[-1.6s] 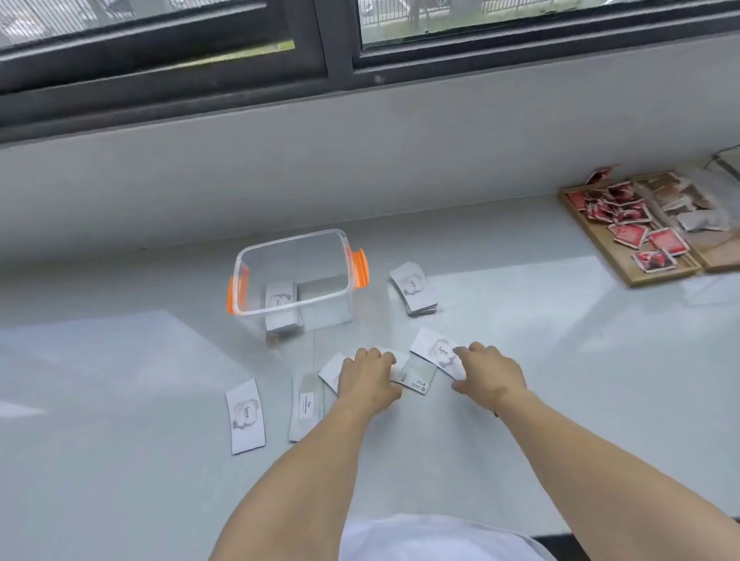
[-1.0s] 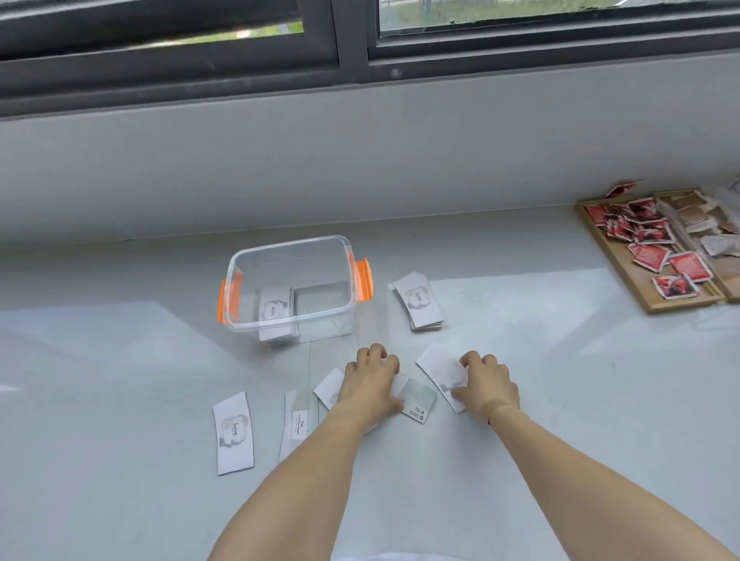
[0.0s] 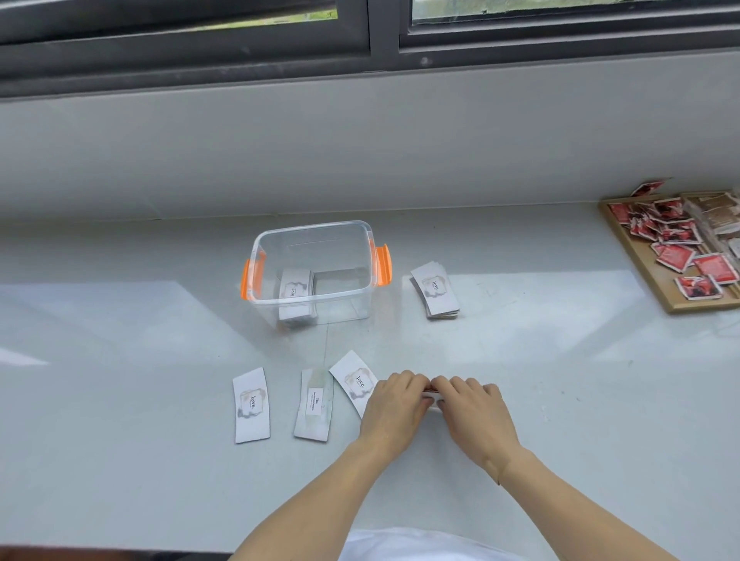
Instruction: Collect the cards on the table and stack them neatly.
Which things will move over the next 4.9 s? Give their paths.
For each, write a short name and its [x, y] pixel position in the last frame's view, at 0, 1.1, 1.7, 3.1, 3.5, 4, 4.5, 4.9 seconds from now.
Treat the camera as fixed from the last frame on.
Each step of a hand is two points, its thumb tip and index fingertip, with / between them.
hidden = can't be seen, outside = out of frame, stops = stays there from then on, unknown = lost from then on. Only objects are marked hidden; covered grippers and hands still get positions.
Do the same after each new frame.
pale green and white card: [431, 396] [427, 413] [432, 409] [424, 413] [426, 408] [436, 408] [421, 411] [418, 411]
white card with floral emblem: [356, 382] [375, 390] hidden hidden hidden hidden hidden hidden
pale green card with white label: [314, 404] [314, 404] [314, 404] [371, 392] hidden hidden hidden hidden
left hand: [426, 393]/[425, 387] [362, 375]/[371, 367] [427, 418]/[438, 406] [349, 378]/[359, 372] [398, 414]/[421, 393] [415, 419]/[427, 400] [405, 425]/[410, 393] [243, 403]/[285, 378]
right hand: [450, 401]/[436, 393] [447, 422]/[440, 404] [442, 416]/[440, 395] [439, 414]/[434, 395] [434, 417]/[446, 372] [431, 416]/[435, 393] [429, 425]/[430, 405] [427, 423]/[424, 396]

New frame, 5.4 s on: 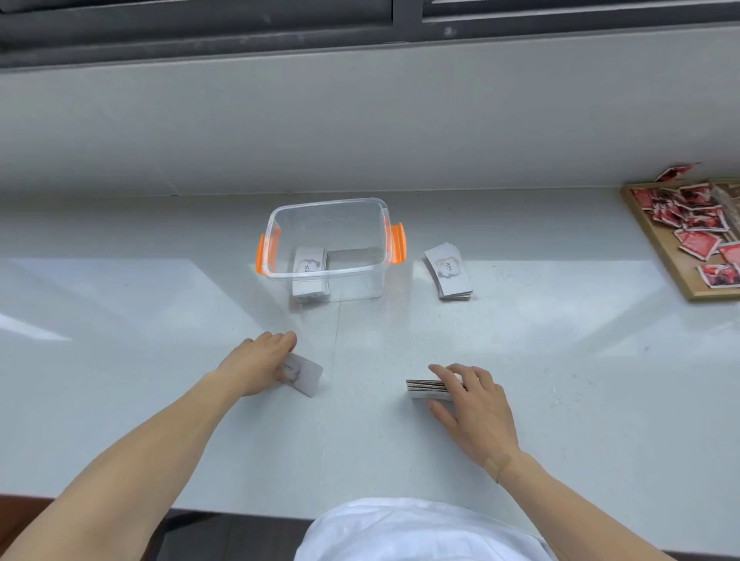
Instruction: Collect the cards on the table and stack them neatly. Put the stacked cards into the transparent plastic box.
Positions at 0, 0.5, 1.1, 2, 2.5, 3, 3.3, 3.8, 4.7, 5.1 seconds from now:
pale green and white card: [429, 390] [431, 392] [441, 394] [437, 388] [435, 392] [437, 370] [460, 330] [450, 268] [451, 275] hidden
white card with floral emblem: [296, 372] [417, 378] hidden hidden hidden hidden hidden hidden hidden hidden
stack of white cards: [449, 271] [449, 271] [449, 271] [449, 271] [449, 271] [449, 271] [449, 271] [450, 273] [453, 277] [449, 332]
left hand: [289, 367]/[286, 353] [384, 379]/[402, 368] [423, 398]/[432, 384] [417, 390]/[420, 379] [409, 390]/[417, 381] [422, 375]/[424, 360] [452, 344]/[445, 330] [440, 283]/[439, 273] [446, 292]/[446, 278] [433, 355]/[430, 343]
right hand: [433, 403]/[435, 369] [430, 407]/[442, 356] [436, 400]/[451, 391] [437, 401]/[452, 396] [436, 407]/[440, 383] [450, 375]/[449, 362] [467, 332]/[475, 322] [459, 267]/[462, 260] [453, 282]/[468, 276] [446, 346]/[458, 323]

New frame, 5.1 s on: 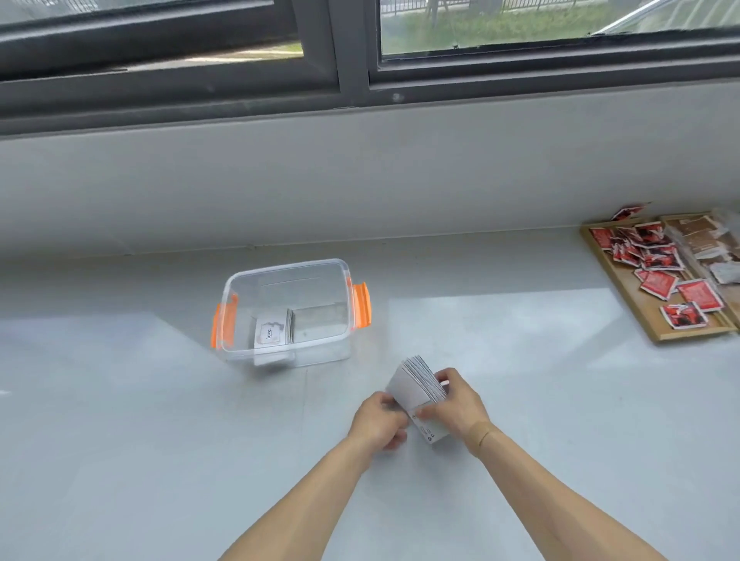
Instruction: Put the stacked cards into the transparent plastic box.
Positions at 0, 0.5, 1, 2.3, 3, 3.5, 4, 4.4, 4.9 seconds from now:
stack of white cards: [421, 398] [343, 494] [294, 478] [288, 454] [297, 458] [294, 461] [319, 458] [317, 455] [312, 459]
left hand: [405, 426]/[402, 411] [334, 528]/[332, 463] [276, 491]/[280, 461] [189, 450]/[193, 416] [267, 431]/[268, 410] [279, 474]/[295, 427] [283, 476]/[301, 430] [281, 474]/[298, 430] [279, 477]/[293, 435]
right hand: [418, 416]/[429, 388] [373, 508]/[350, 480] [315, 490]/[290, 466] [287, 473]/[299, 450] [290, 483]/[302, 459] [293, 485]/[300, 457] [370, 464]/[390, 421] [326, 473]/[353, 421] [307, 486]/[328, 420]

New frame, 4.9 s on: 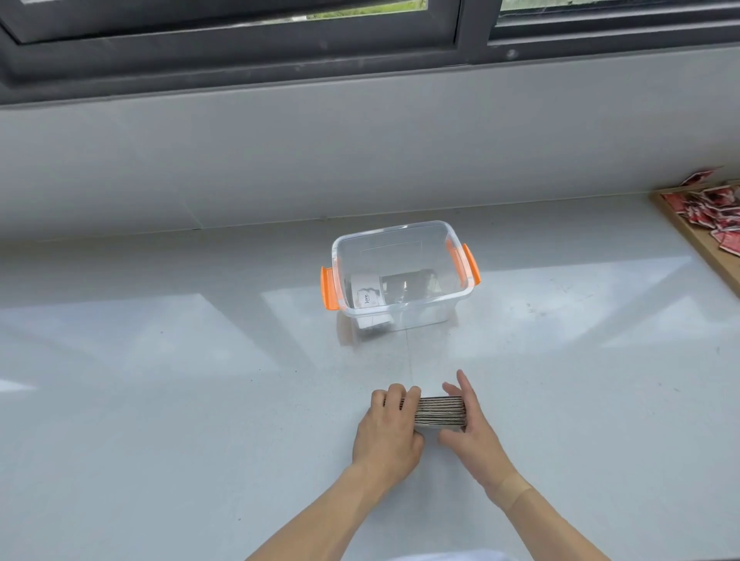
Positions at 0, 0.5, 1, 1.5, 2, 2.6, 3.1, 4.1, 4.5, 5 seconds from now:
stack of white cards: [438, 413] [424, 414] [423, 425] [425, 425] [425, 426] [418, 409] [429, 418] [445, 394] [453, 312] [419, 254]
left hand: [408, 430]/[413, 392] [400, 426]/[406, 402] [396, 435]/[403, 410] [395, 435]/[401, 412] [396, 438]/[401, 413] [395, 419]/[403, 393] [434, 447]/[424, 380] [443, 404]/[434, 382] [449, 314]/[438, 297] [416, 254]/[410, 260]
right hand: [441, 437]/[451, 375] [433, 425]/[428, 398] [429, 437]/[431, 413] [436, 441]/[435, 416] [432, 451]/[433, 416] [423, 428]/[420, 402] [424, 438]/[429, 410] [447, 403]/[441, 377] [461, 308]/[444, 293] [446, 226]/[445, 209]

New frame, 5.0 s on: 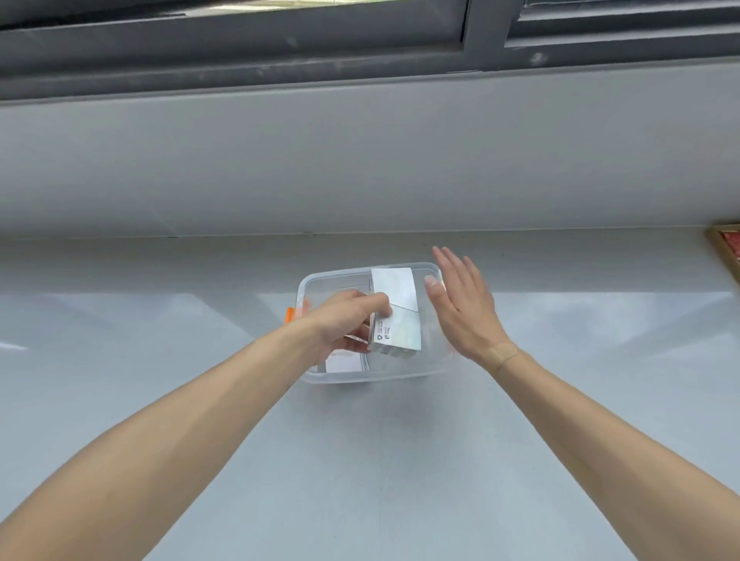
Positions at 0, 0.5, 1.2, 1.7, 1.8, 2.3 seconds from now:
stack of white cards: [395, 310] [409, 335] [410, 333] [412, 336] stops
left hand: [389, 314]/[386, 314] [409, 335]/[404, 333] [404, 341]/[406, 345] [405, 338]/[405, 346] [406, 338]/[408, 348] [401, 327]/[390, 329]
right hand: [431, 279]/[435, 252] [437, 283]/[425, 254] [436, 287]/[425, 254] [435, 287]/[425, 254] [436, 287]/[426, 253] [436, 297]/[436, 271]

